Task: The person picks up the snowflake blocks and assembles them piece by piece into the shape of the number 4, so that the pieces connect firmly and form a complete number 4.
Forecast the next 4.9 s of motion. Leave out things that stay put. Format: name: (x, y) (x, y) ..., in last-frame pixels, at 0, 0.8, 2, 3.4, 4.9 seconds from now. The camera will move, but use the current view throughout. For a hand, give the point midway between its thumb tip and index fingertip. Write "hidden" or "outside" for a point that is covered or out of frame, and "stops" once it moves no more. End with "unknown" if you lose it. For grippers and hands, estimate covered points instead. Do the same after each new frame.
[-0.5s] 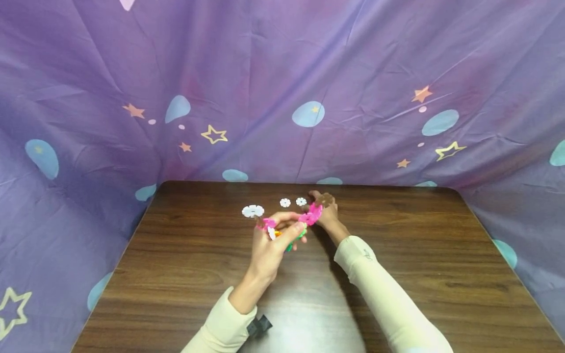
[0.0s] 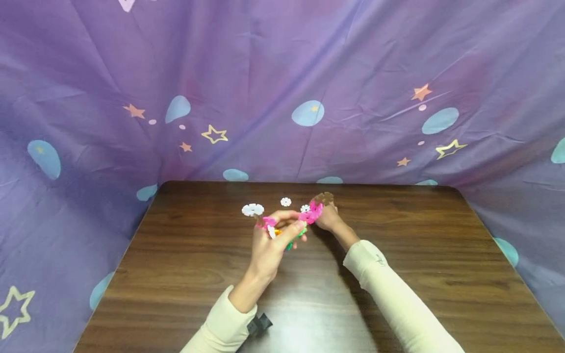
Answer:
white snowflake block: (305, 208) (315, 232) (329, 218) (317, 229) (311, 229)
right hand: (315, 209) (323, 229) (336, 216) (328, 223) (335, 224)

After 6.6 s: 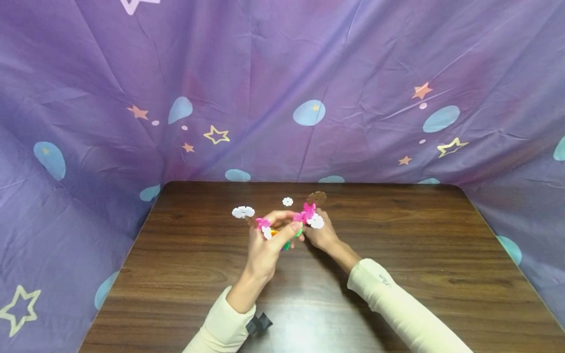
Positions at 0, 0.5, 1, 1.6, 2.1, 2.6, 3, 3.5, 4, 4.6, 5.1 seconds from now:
blue snowflake block: hidden hidden hidden (295, 243) (305, 233) (318, 222) stops

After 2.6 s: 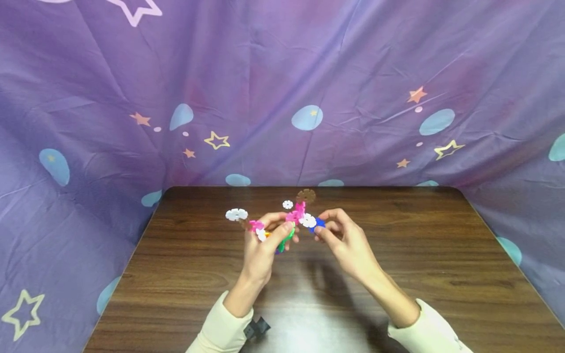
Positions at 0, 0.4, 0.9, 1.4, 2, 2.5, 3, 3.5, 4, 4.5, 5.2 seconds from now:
multicolored snowflake block assembly: (283, 236) (285, 237) (284, 236) (284, 237) (284, 237) (284, 235) (292, 228) (302, 222) (310, 212) (299, 215) (290, 216)
white snowflake block: (307, 221) (308, 220) (307, 220) (307, 222) (306, 223) (309, 223) (314, 232) (320, 232) (331, 226) (318, 226) (307, 226)
blue snowflake block: (317, 225) (322, 222) (322, 223) (321, 224) (321, 224) (320, 225) (317, 238) (316, 239) (326, 232) (315, 231) (307, 230)
left hand: (300, 220) (301, 220) (299, 220) (300, 222) (300, 222) (302, 219) (309, 214) (313, 198) (289, 193) (316, 214) (305, 215)
right hand: (324, 224) (331, 220) (331, 221) (328, 223) (328, 223) (327, 225) (322, 244) (321, 242) (331, 233) (322, 232) (314, 239)

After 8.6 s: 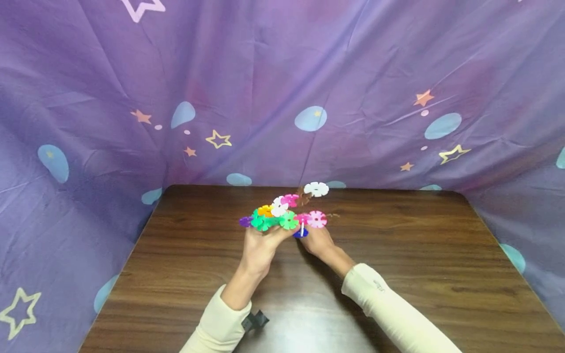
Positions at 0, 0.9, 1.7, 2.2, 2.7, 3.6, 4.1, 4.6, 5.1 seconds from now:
brown snowflake block: hidden hidden (325, 208) (323, 206) (314, 204) (300, 206) (298, 207) (301, 200) (301, 202)
right hand: (305, 226) (321, 230) (334, 204) (334, 200) (327, 204) (313, 205) (309, 208) (329, 207) (338, 248)

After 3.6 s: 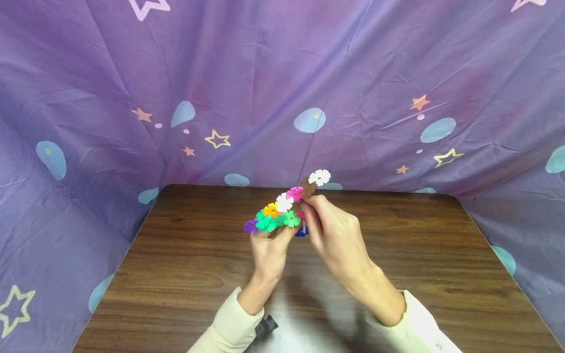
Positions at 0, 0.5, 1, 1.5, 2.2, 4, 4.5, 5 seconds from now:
right hand: (312, 204) (309, 207) (329, 207) (335, 248) (318, 244) unknown

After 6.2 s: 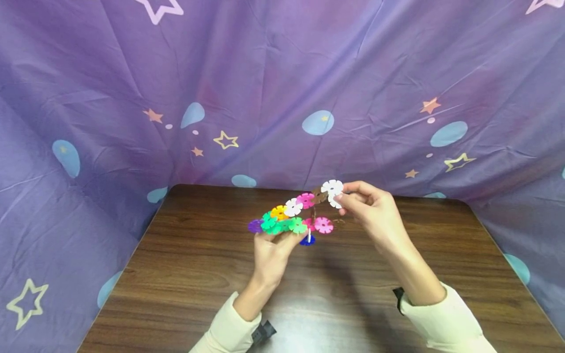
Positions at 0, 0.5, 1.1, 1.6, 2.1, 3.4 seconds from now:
multicolored snowflake block assembly: (294, 222) (295, 222) (294, 222) (292, 222) (294, 222) (301, 235)
white snowflake block: (309, 235) (311, 236) (310, 237) (308, 236) (310, 237) (318, 252)
white snowflake block: (336, 200) (329, 203) (318, 208) (313, 208) (317, 208) (323, 219)
blue snowflake block: (307, 241) (309, 242) (308, 243) (305, 243) (309, 244) (317, 262)
brown snowflake block: (313, 213) (315, 213) (314, 216) (311, 216) (314, 217) (321, 230)
left hand: (310, 224) (312, 224) (312, 224) (310, 224) (313, 225) (321, 242)
right hand: (343, 194) (340, 197) (331, 206) (325, 208) (340, 193) (345, 204)

